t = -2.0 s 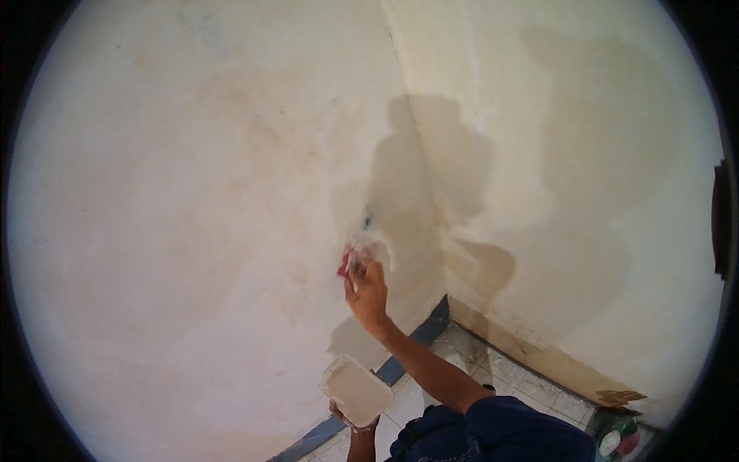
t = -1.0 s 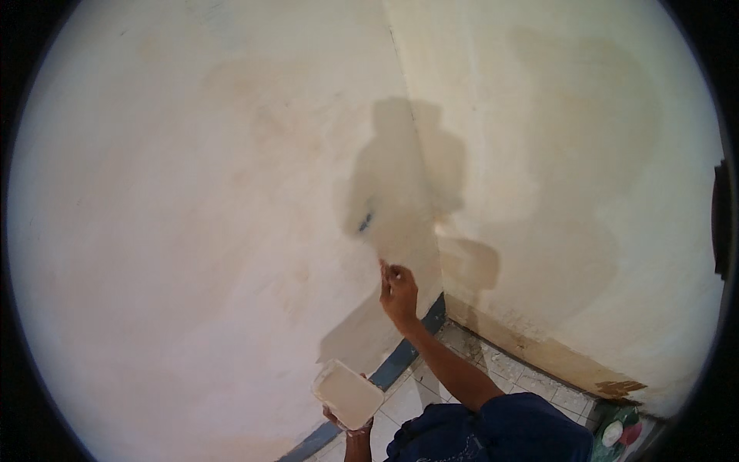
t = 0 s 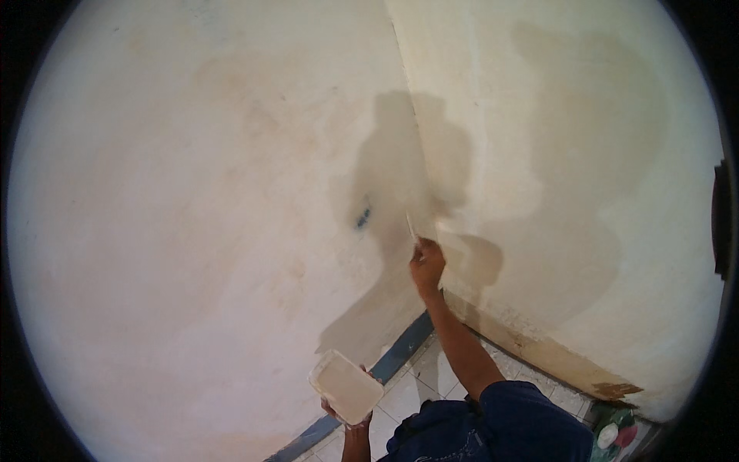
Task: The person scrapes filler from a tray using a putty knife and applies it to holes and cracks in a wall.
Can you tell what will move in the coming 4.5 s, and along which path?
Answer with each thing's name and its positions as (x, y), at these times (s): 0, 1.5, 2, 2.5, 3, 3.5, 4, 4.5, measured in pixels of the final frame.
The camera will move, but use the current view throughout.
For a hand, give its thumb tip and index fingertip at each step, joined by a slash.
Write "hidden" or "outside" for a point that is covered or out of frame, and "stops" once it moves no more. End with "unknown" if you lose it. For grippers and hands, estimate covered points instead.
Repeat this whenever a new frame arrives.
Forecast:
red putty knife: (415, 236) (355, 312) (306, 312) (319, 291) (333, 244) (408, 205) (364, 309) (366, 309)
white plastic filler tray: (346, 387) (321, 420) (317, 411) (303, 413) (322, 397) (330, 408) (339, 419) (347, 399)
left hand: (322, 399)/(340, 367) (293, 431)/(314, 400) (289, 422)/(308, 391) (277, 424)/(295, 393) (292, 408)/(313, 377) unknown
right hand: (419, 248)/(418, 243) (355, 320)/(355, 311) (315, 335)/(312, 323) (318, 311)/(315, 298) (329, 265)/(333, 252) (403, 231)/(404, 224) (357, 321)/(360, 318) (368, 323)/(371, 319)

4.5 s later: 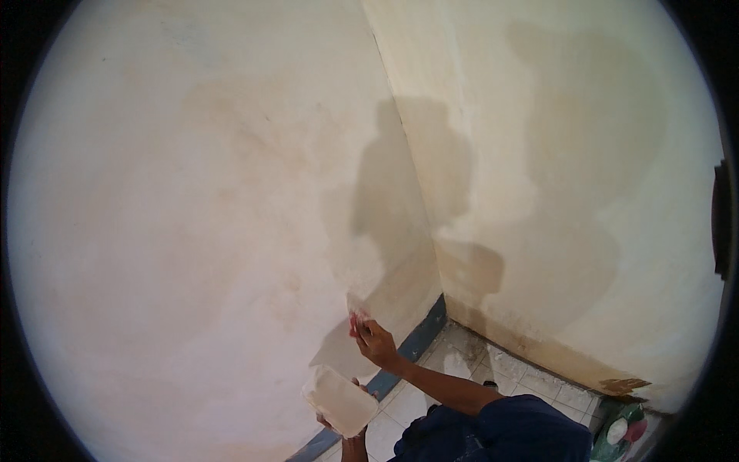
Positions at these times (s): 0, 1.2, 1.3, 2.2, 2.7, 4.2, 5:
red putty knife: (358, 318) (435, 261) (464, 253) (414, 257) (448, 210) (311, 329) (280, 350)
white plastic filler tray: (341, 401) (410, 358) (416, 354) (402, 357) (369, 388) (275, 419) (278, 445)
right hand: (360, 331)/(363, 327) (441, 275)/(438, 267) (460, 259)/(460, 246) (411, 273)/(412, 263) (443, 226)/(445, 219) (306, 334)/(306, 329) (283, 368)/(281, 360)

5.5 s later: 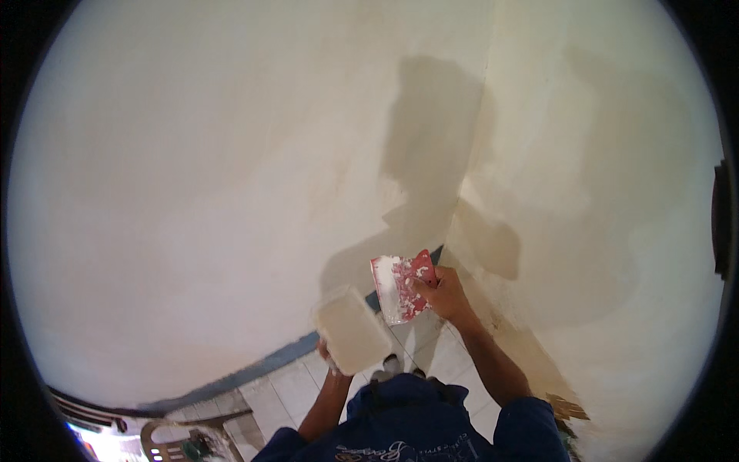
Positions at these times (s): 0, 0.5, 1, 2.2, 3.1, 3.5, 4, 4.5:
red putty knife: (402, 286) (353, 324) (386, 314) (291, 221) (255, 221) (332, 211) (358, 213) (381, 202)
white plastic filler tray: (352, 330) (351, 327) (372, 324) (238, 294) (215, 335) (228, 330) (239, 337) (243, 331)
left hand: (319, 339)/(341, 314) (329, 333)/(353, 313) (345, 328)/(366, 305) (210, 291)/(234, 278) (189, 334)/(221, 315) (198, 329)/(235, 309) (210, 338)/(246, 316) (212, 332)/(249, 307)
right hand: (413, 279)/(415, 284) (352, 324)/(360, 318) (389, 302)/(390, 300) (292, 224)/(290, 225) (252, 238)/(252, 236) (325, 220)/(326, 218) (349, 224)/(347, 234) (367, 208)/(371, 212)

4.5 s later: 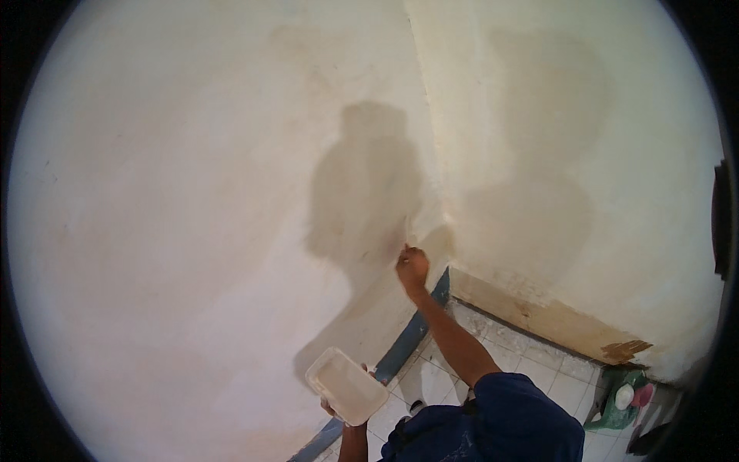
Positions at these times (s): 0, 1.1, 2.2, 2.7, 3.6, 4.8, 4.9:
red putty knife: (408, 240) (420, 239) (369, 276) (372, 287) (339, 318) (358, 293) (384, 268)
white plastic filler tray: (346, 386) (344, 395) (328, 398) (314, 405) (301, 403) stops
left hand: (321, 399)/(342, 365) (319, 409)/(338, 374) (304, 411)/(321, 379) (290, 417)/(309, 386) (277, 413)/(299, 386) stops
right hand: (400, 249)/(403, 251) (415, 249)/(417, 253) (363, 288)/(367, 287) (370, 296)/(372, 299) (336, 323)/(333, 317) (359, 297)/(360, 291) (384, 274)/(387, 272)

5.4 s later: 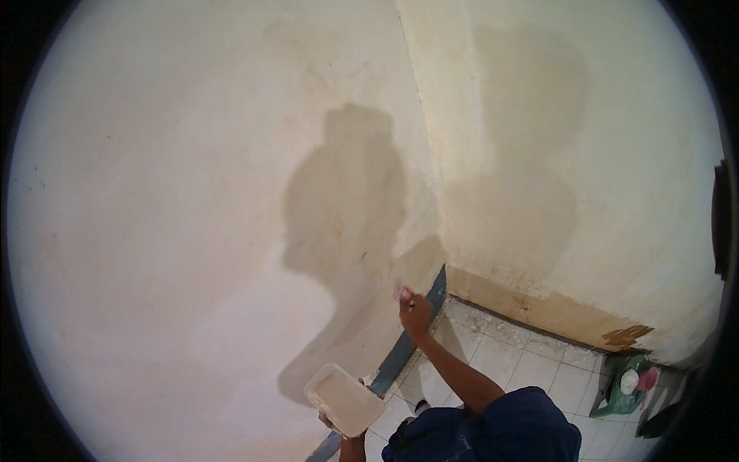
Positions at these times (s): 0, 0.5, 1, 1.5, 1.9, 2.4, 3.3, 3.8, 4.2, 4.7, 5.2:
red putty knife: (403, 293) (413, 283) (401, 302) (427, 255) (469, 215) (457, 210) (468, 241) (509, 324) (493, 346) (451, 355) (441, 370)
white plastic filler tray: (344, 400) (345, 408) (351, 425) (411, 406) (504, 373) (474, 397) (454, 430) (458, 399) (458, 373) (447, 361) (438, 375)
left hand: (317, 413)/(338, 380) (320, 422)/(337, 389) (323, 441)/(340, 406) (384, 430)/(397, 385) (490, 406)/(483, 360) (458, 427)/(449, 387) (427, 461)/(429, 413) (430, 431)/(435, 395) (435, 395)/(436, 367) (433, 379)/(433, 357) (424, 392)/(425, 368)
right hand: (401, 298)/(401, 291) (410, 285)/(408, 278) (401, 304)/(400, 298) (437, 265)/(431, 255) (482, 236)/(478, 220) (464, 230)/(462, 212) (469, 258)/(469, 251) (522, 316)/(528, 320) (503, 341)/(506, 342) (454, 349)/(459, 344) (445, 365)/(448, 362)

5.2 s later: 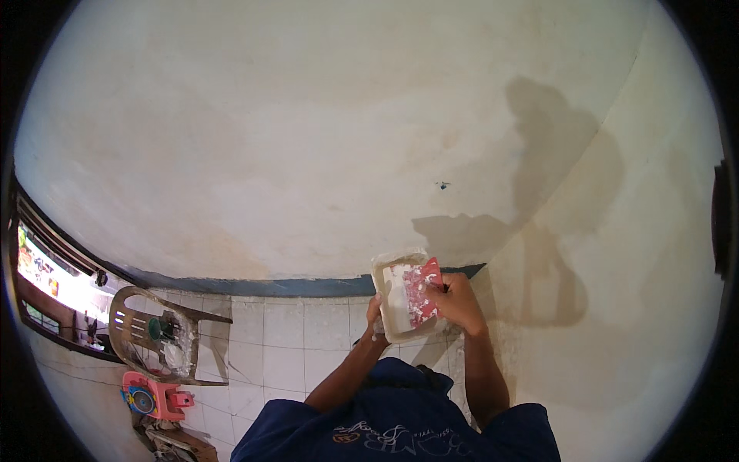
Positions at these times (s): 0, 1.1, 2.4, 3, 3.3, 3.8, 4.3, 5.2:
red putty knife: (416, 291) (573, 289) (525, 132) (495, 154) (461, 86) (539, 129) (595, 158) (567, 43)
white plastic filler tray: (405, 295) (545, 283) (421, 248) (314, 283) (301, 280) (369, 294) (408, 309) (357, 309)
left hand: (377, 293)/(402, 277) (529, 277)/(531, 260) (373, 239)/(403, 219) (261, 275)/(306, 250) (252, 271)/(291, 248) (317, 290)/(355, 264) (354, 313)/(382, 283) (304, 308)/(346, 277)
right hand: (425, 290)/(428, 293) (585, 290)/(580, 291) (540, 133)/(540, 143) (522, 154)/(513, 163) (476, 75)/(471, 81) (551, 120)/(542, 127) (607, 159)/(601, 164) (592, 55)/(593, 74)

